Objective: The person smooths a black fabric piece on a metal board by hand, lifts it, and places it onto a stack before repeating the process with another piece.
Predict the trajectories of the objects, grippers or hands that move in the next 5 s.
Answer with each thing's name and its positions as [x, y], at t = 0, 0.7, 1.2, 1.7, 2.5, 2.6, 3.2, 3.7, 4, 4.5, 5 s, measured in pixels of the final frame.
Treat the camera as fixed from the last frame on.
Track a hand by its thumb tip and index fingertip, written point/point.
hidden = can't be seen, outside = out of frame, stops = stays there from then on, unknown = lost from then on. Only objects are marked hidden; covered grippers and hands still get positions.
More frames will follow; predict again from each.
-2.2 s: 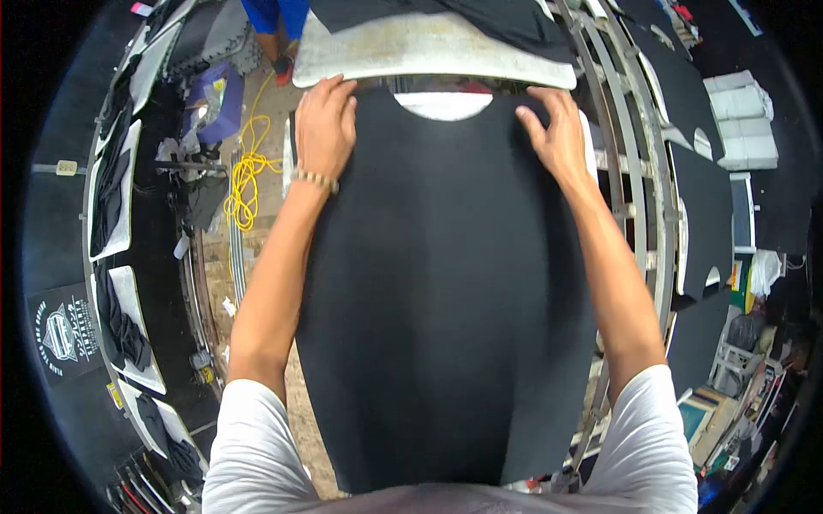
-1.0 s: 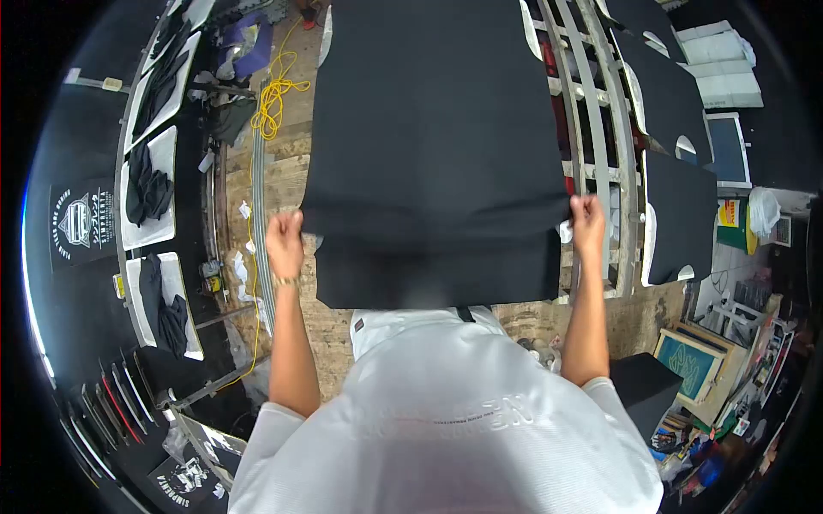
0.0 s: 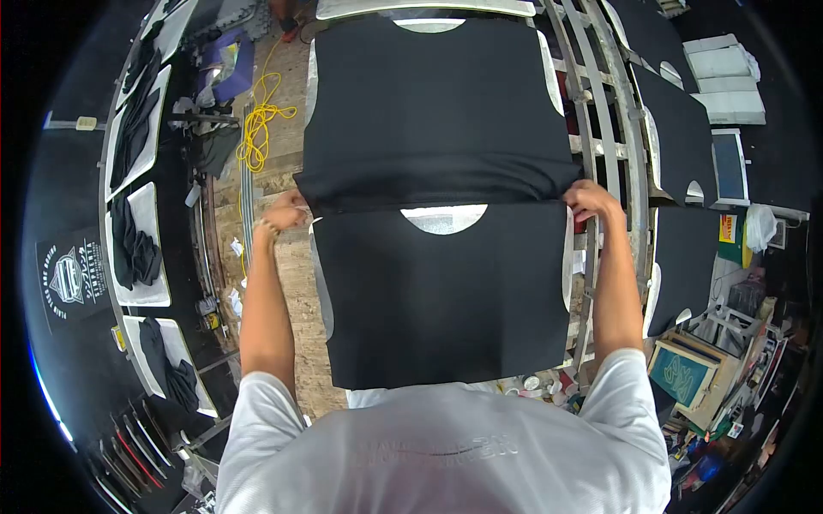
black fabric shirt panel: [437, 116] [434, 113] [431, 110] [409, 105] stops
left hand: [308, 210]/[311, 205] [293, 209]/[296, 203] [348, 190]/[337, 190] [338, 155]/[308, 141] [228, 299]/[229, 290] [221, 271]/[222, 262] [216, 114]/[219, 111] outside unknown
right hand: [561, 193]/[566, 190] [564, 194]/[572, 198] [517, 177]/[526, 168] [528, 148]/[557, 128] [416, 160]/[444, 137] [422, 148]/[446, 134] outside/[545, 18] outside unknown

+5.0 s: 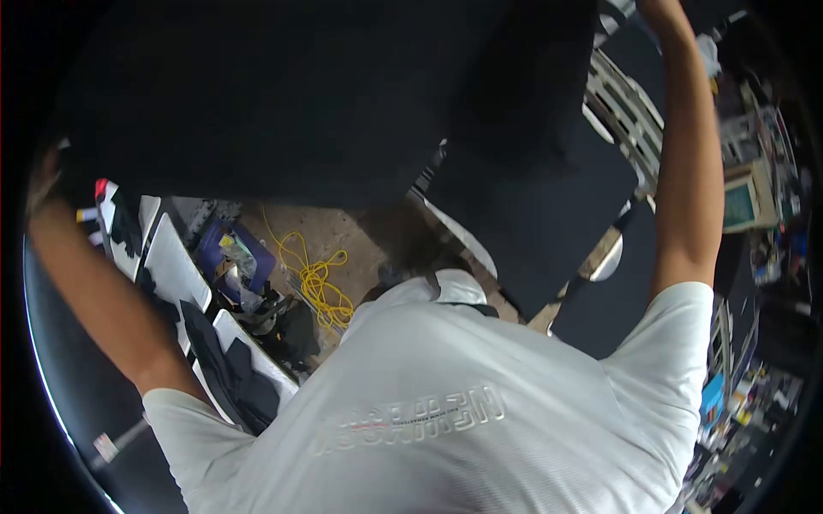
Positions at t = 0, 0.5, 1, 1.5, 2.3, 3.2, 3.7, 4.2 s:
black fabric shirt panel: [321, 103] outside [529, 121] [523, 144] [512, 189] [553, 159] [530, 142] hidden

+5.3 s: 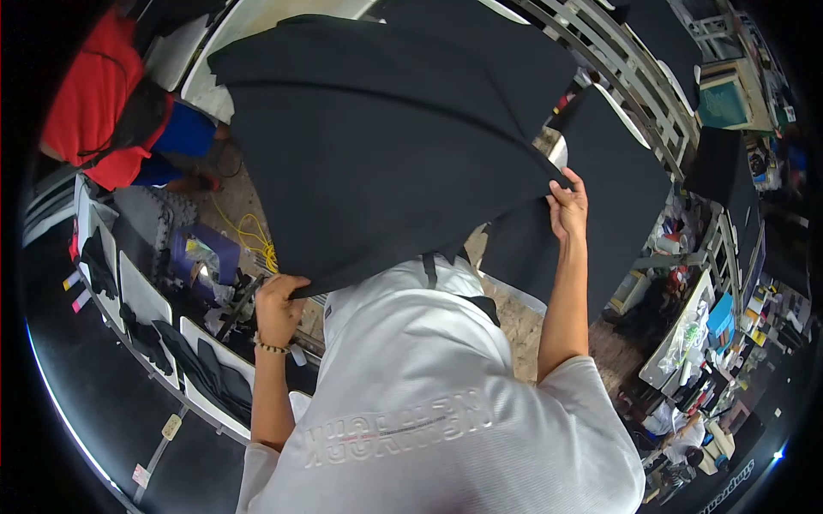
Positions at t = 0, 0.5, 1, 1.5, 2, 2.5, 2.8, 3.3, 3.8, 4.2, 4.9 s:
black fabric shirt panel: [383, 157] [388, 154] [353, 111] [317, 95] [318, 89] [380, 100] [377, 82] [427, 120] [257, 29] [339, 78] [356, 101]
left hand: [300, 294]/[305, 279] [288, 270]/[284, 261] [283, 160]/[289, 138] [272, 139]/[277, 121] [302, 121]/[301, 103] [308, 140]/[307, 133] [416, 175]/[405, 97] [308, 151]/[303, 139] unknown
right hand: [552, 180]/[562, 166] [542, 169]/[548, 150] [354, 165]/[360, 183] [352, 158]/[363, 169] [342, 160]/[347, 153] [674, 137]/[671, 96] [701, 109]/[698, 58] unknown

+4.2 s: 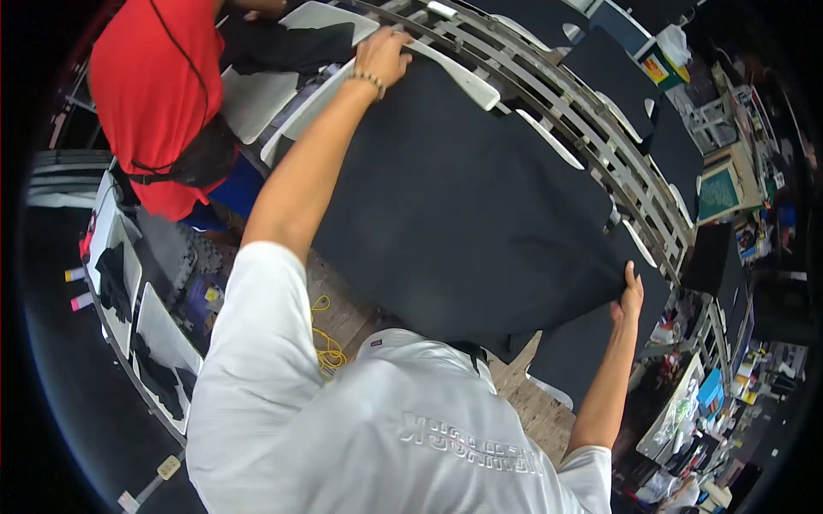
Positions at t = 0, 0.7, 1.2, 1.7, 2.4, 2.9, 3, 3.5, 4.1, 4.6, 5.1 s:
black fabric shirt panel: [457, 212] [455, 228] [448, 215] [436, 226] [454, 252] [484, 369] [399, 232] [252, 58] [337, 67] [386, 112] [394, 136]
left hand: [407, 52]/[408, 42] [380, 192]/[358, 170] [513, 254]/[497, 231] [439, 269]/[445, 264] [529, 329]/[502, 276] [357, 488]/[307, 467] [205, 427]/[153, 410] unknown
right hand: [631, 259]/[627, 258] [616, 270]/[623, 268] [535, 268]/[521, 224] [452, 219]/[457, 213] [520, 231]/[514, 175] [749, 116]/[744, 104] unknown

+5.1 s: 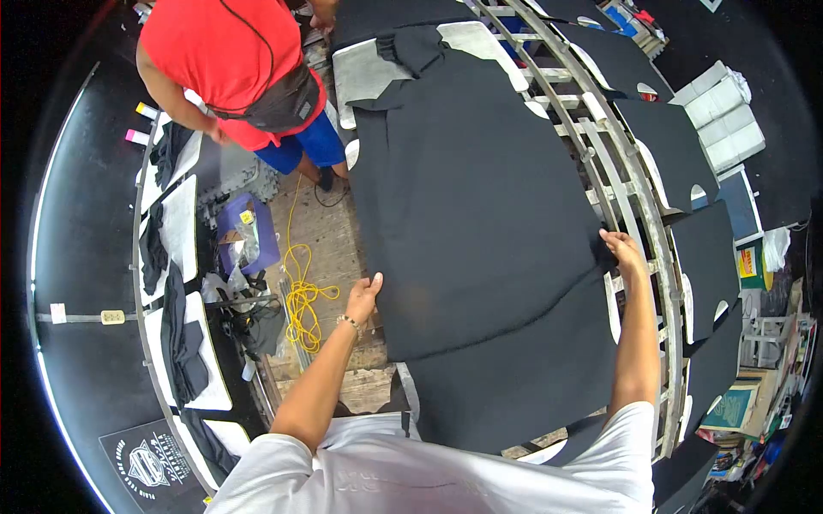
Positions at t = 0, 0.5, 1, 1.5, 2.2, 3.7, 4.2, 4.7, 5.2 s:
black fabric shirt panel: [473, 212] [474, 205] [479, 237] [480, 240] [470, 229] [384, 169] outside [437, 84] [448, 141]
crumpled black fabric piece: [414, 49] [414, 49] [414, 49] [414, 49] [418, 48] [387, 38] stops
left hand: [380, 272]/[375, 290] [368, 283]/[364, 291] [365, 320]/[363, 329] [385, 195]/[379, 182] outside [219, 170]/[248, 158] outside [301, 100]/[311, 94] [343, 208]/[350, 207]
right hand: [601, 231]/[606, 231] [617, 221]/[611, 224] [635, 255]/[627, 254] [607, 290]/[623, 282] [597, 296]/[616, 291] [690, 118]/[673, 105] unknown

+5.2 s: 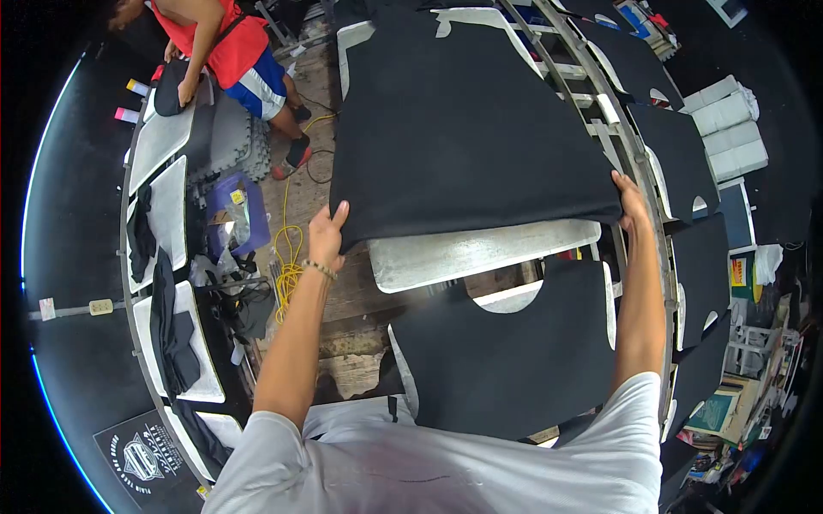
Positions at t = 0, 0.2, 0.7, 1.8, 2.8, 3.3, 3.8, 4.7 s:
black fabric shirt panel: [463, 135] [474, 177] [486, 212] [495, 256] stops
left hand: [346, 200]/[353, 199] [361, 242]/[363, 239] [380, 304]/[378, 294] [402, 357]/[398, 349] [400, 365]/[395, 352] [404, 368]/[400, 357] [408, 374]/[406, 367] [410, 378]/[403, 375]
right hand: [613, 168]/[606, 170] [629, 203]/[624, 204] [625, 251]/[618, 251] [628, 297]/[622, 296] [627, 300]/[621, 301] [631, 300]/[629, 307] [627, 303]/[624, 311] [625, 304]/[624, 311]

